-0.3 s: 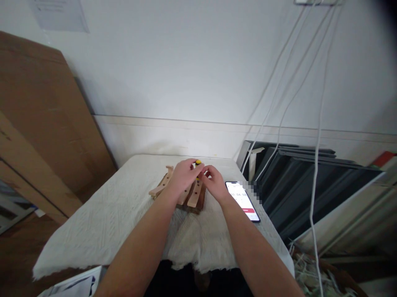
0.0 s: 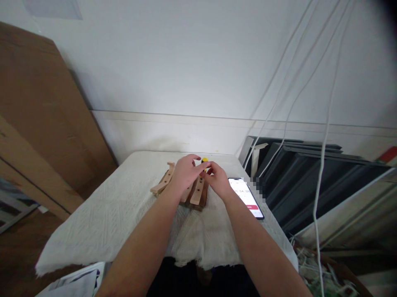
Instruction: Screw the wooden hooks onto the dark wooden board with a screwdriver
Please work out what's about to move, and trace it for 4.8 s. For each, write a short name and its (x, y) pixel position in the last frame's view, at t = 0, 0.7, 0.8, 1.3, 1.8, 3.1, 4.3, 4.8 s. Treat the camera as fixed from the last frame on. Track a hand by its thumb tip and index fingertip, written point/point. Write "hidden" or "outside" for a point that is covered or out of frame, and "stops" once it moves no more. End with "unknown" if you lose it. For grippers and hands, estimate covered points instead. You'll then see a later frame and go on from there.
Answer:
yellow and black screwdriver: (204, 167) (202, 167) (204, 167) (202, 167) (204, 167) (213, 169) hidden (210, 170)
small dark screw: (201, 181) (201, 181) (201, 181) (201, 181) (201, 181) hidden (200, 170) (199, 167)
left hand: (206, 161)/(202, 162) (205, 162)/(204, 158) (206, 162)/(202, 160) (209, 163)/(203, 165) (209, 164)/(204, 162) (195, 188)/(192, 193) (199, 176)/(206, 170) (201, 170)/(202, 166)

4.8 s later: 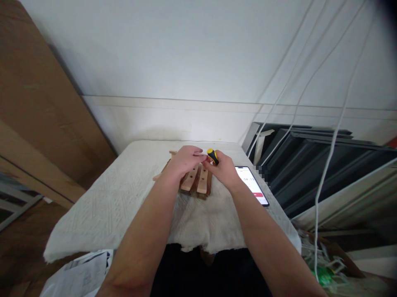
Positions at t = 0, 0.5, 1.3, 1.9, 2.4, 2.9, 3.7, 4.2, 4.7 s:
yellow and black screwdriver: (214, 158) (221, 154) (223, 152) (216, 154) (212, 156) (212, 156) (212, 155) stops
small dark screw: (203, 155) hidden hidden hidden (205, 174) stops
left hand: (205, 158)/(206, 154) (206, 172)/(205, 175) (203, 178)/(205, 179) (204, 178)/(205, 181) (205, 178)/(202, 180) (204, 178)/(202, 181) (204, 176)/(201, 178) (216, 150)/(215, 144) (214, 151)/(214, 146)
right hand: (205, 162)/(210, 163) (215, 158)/(217, 159) (216, 156)/(220, 156) (210, 153)/(211, 158) (206, 156)/(207, 160) (206, 157)/(206, 161) (205, 157)/(206, 160) (206, 157)/(208, 161) (208, 159)/(206, 160)

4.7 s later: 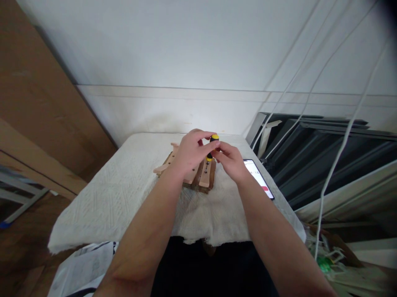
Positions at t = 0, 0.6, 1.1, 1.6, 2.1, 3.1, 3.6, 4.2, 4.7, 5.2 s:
left hand: (217, 143)/(217, 137) (217, 144)/(216, 132) (216, 143)/(217, 133) (217, 142)/(224, 136) (216, 141)/(218, 139) (216, 143)/(216, 137) (216, 145)/(216, 147) (217, 144)/(214, 140) (217, 145)/(213, 136) (220, 144)/(215, 140)

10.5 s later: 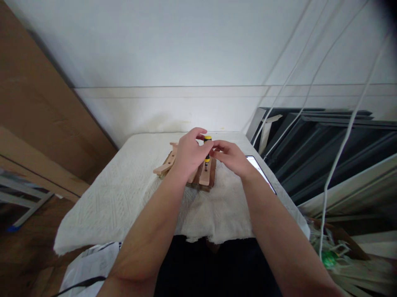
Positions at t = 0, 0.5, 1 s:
left hand: (209, 141)/(209, 134) (214, 140)/(209, 140) (217, 139)/(208, 140)

